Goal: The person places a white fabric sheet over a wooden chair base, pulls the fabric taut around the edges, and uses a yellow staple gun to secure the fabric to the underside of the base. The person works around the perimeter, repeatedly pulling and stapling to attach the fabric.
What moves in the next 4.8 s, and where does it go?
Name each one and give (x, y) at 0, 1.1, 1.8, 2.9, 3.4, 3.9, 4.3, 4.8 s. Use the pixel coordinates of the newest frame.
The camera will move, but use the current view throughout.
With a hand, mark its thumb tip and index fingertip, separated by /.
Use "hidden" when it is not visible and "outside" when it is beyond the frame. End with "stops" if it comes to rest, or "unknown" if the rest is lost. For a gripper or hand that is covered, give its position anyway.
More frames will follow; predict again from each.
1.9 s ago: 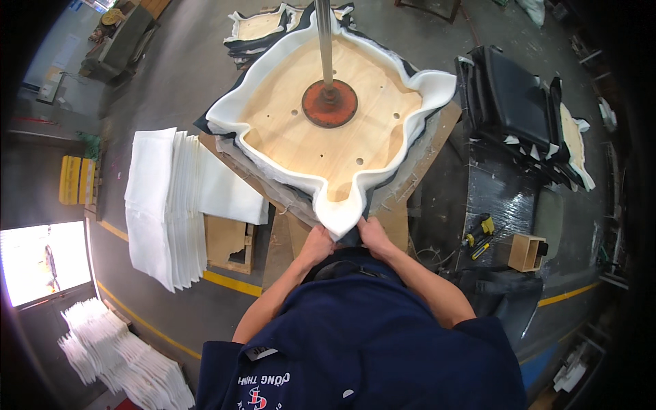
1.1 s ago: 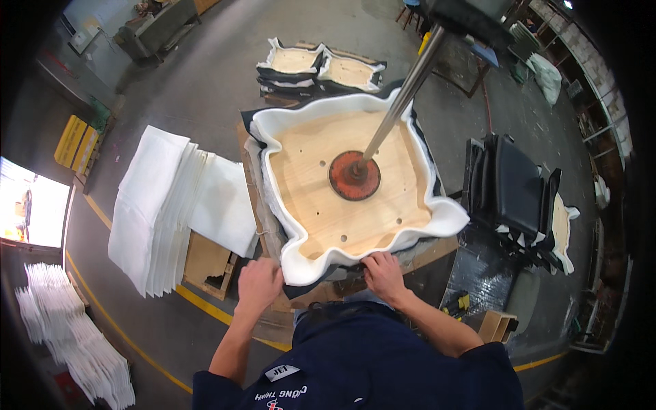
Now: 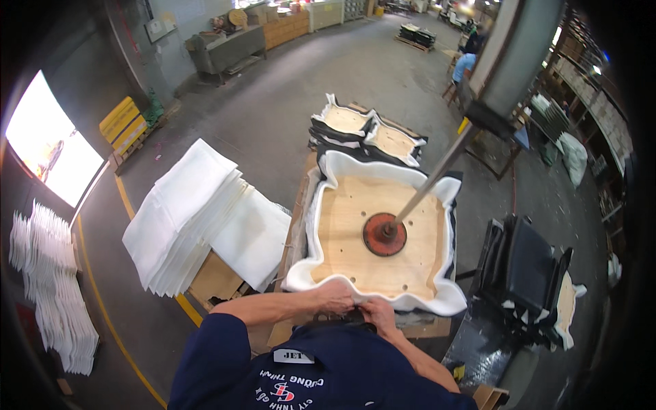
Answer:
left hand: (350, 309)/(344, 302) (354, 306)/(344, 299) (347, 313)/(342, 308) (347, 310)/(343, 306) (349, 310)/(344, 305) (364, 322)/(370, 291) (382, 310)/(383, 292) (369, 300)/(369, 281)
right hand: (360, 309)/(359, 305) (367, 310)/(366, 309) (376, 321)/(376, 318) (393, 323)/(393, 318) (403, 320)/(403, 315) (415, 304)/(416, 302) (442, 346)/(439, 345) (410, 379)/(415, 379)

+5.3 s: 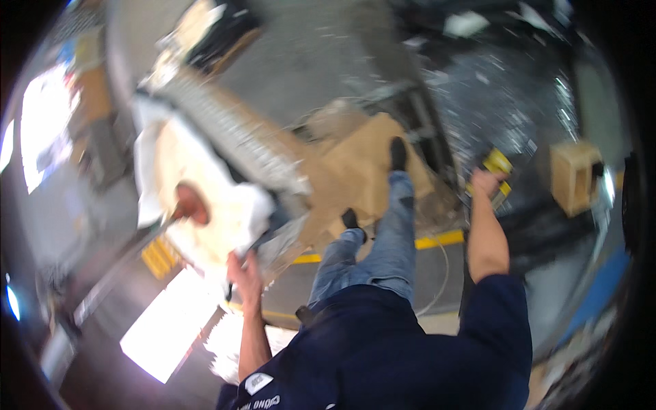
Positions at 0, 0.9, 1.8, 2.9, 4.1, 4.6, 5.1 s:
wooden chair seat with white padding and black cover: (195, 200) (201, 207) (203, 201) (188, 222) (199, 211) (206, 204) (211, 203)
yellow and black staple gun: (493, 169) (382, 246) (247, 247) (255, 261) (256, 295) (240, 281) (235, 281)
left hand: (250, 254)/(243, 251) (278, 232)/(259, 224) (260, 216)/(249, 214) (263, 258)/(226, 251) (264, 249)/(252, 254) (260, 240)/(249, 237) (258, 236)/(247, 234)
right hand: (476, 168)/(508, 177) (400, 233)/(402, 217) (281, 237)/(277, 220) (287, 251)/(275, 220) (286, 285)/(276, 252) (271, 275)/(268, 254) (265, 276)/(260, 255)

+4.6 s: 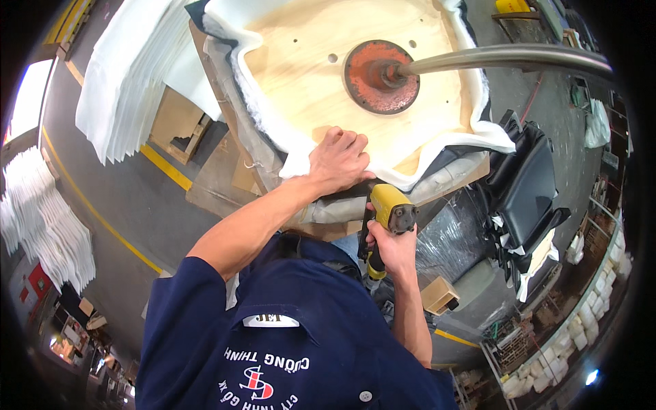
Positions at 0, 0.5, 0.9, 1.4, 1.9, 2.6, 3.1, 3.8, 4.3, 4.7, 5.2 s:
wooden chair seat with white padding and black cover: (367, 82) (366, 87) (368, 84) (383, 84) (380, 75) (370, 78) (370, 80) (377, 80) (371, 79) stops
yellow and black staple gun: (388, 217) (389, 214) (385, 209) (441, 212) (441, 210) (433, 196) (432, 198) (437, 209) (436, 204) (435, 195) (427, 195)
left hand: (368, 179)/(357, 160) (374, 175)/(365, 159) (369, 172)/(364, 157) (380, 201)/(383, 159) (393, 182)/(380, 162) (403, 172)/(391, 166) (407, 167)/(392, 164) (401, 186)/(394, 159) (401, 176)/(390, 164) (404, 167)/(389, 164) (404, 164)/(389, 161)
right hand: (370, 225)/(376, 202) (370, 221)/(376, 197) (368, 214)/(369, 201) (429, 215)/(431, 198) (425, 213)/(427, 199) (417, 207)/(416, 190) (416, 208)/(423, 178) (423, 215)/(435, 181) (422, 216)/(433, 175) (418, 206)/(428, 166) (414, 205)/(422, 164)

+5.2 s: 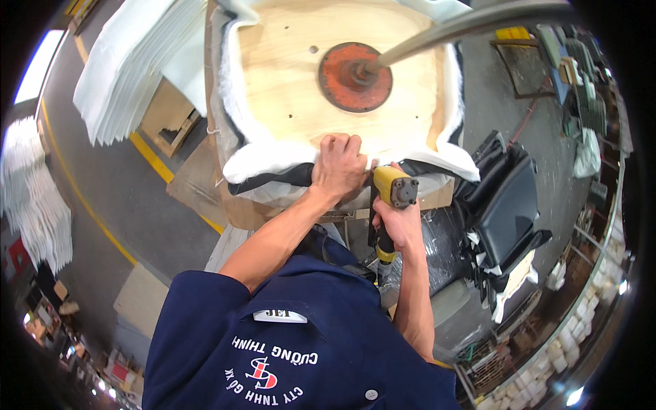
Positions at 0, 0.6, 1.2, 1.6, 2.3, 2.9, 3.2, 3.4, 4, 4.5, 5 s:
yellow and black staple gun: (393, 197) (399, 207) (392, 195) (388, 199) (403, 208) (402, 195) (404, 198) (399, 196) (405, 206) (397, 198) (393, 194)
left hand: (372, 165)/(357, 162) (362, 180)/(353, 162) (363, 171)/(352, 165) (364, 172)/(352, 166) (368, 182)/(355, 162) (370, 175)/(358, 166) (371, 170)/(359, 163) (371, 171)/(358, 165) (369, 180)/(357, 163) (371, 173)/(358, 166) (370, 169)/(355, 164)
right hand: (379, 205)/(391, 166) (380, 214)/(401, 177) (375, 206)/(388, 168) (373, 206)/(385, 168) (387, 216)/(404, 177) (386, 204)/(399, 166) (389, 211)/(398, 169) (385, 207)/(392, 168) (389, 216)/(405, 175) (383, 208)/(393, 166) (378, 206)/(391, 165)

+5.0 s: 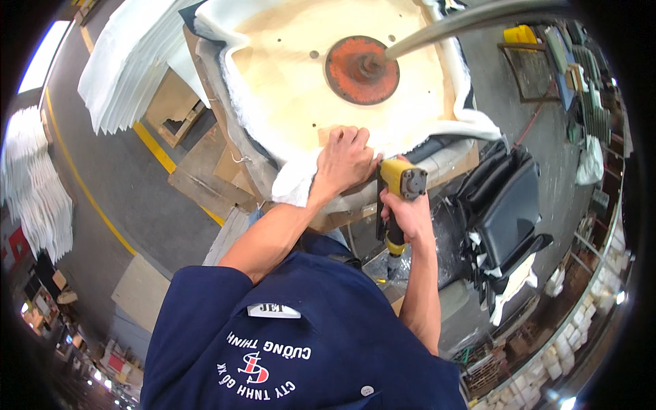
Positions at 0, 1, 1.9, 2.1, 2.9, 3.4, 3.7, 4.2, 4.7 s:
yellow and black staple gun: (400, 189) (395, 191) (389, 199) (384, 199) (384, 192) (390, 209) (380, 199) (376, 196) (381, 259)
left hand: (377, 163)/(362, 158) (368, 168)/(365, 151) (363, 177)/(374, 135) (362, 174)/(374, 136) (356, 176)/(373, 137) (353, 184)/(368, 137) (352, 181)/(370, 138) (350, 173)/(368, 140) (365, 160)/(372, 126)
right hand: (385, 200)/(398, 160) (381, 202)/(394, 163) (373, 210)/(388, 168) (369, 207)/(384, 167) (367, 202)/(382, 165) (371, 217)/(389, 177) (361, 210)/(379, 168) (357, 204)/(371, 169) (366, 266)/(393, 237)

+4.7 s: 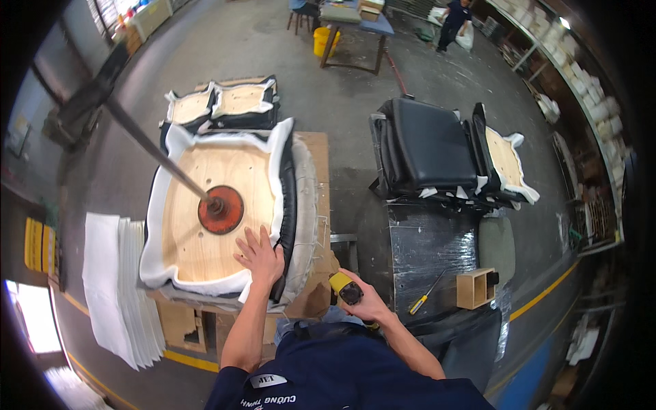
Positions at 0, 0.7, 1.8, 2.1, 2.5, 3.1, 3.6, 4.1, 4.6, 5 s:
wooden chair seat with white padding and black cover: (220, 212) (220, 220) (225, 219) (225, 220) (226, 224) (219, 221) (218, 224) stops
yellow and black staple gun: (347, 291) (326, 293) (312, 254) (302, 245) (300, 245) (305, 255) (312, 256) (316, 246) (291, 263) (288, 265)
left hand: (280, 249)/(263, 228) (270, 276)/(264, 270) (283, 252)/(267, 247) (282, 248)/(266, 242) (282, 248)/(268, 243) (269, 264)/(250, 256) (270, 280)/(255, 276) (277, 276)/(266, 273) stops
right hand: (341, 305)/(339, 270) (324, 306)/(314, 272) (305, 270)/(296, 239) (296, 261)/(290, 232) (292, 261)/(288, 235) (298, 269)/(291, 246) (305, 270)/(299, 241) (309, 262)/(304, 233) (286, 279)/(277, 254) (284, 279)/(275, 255)

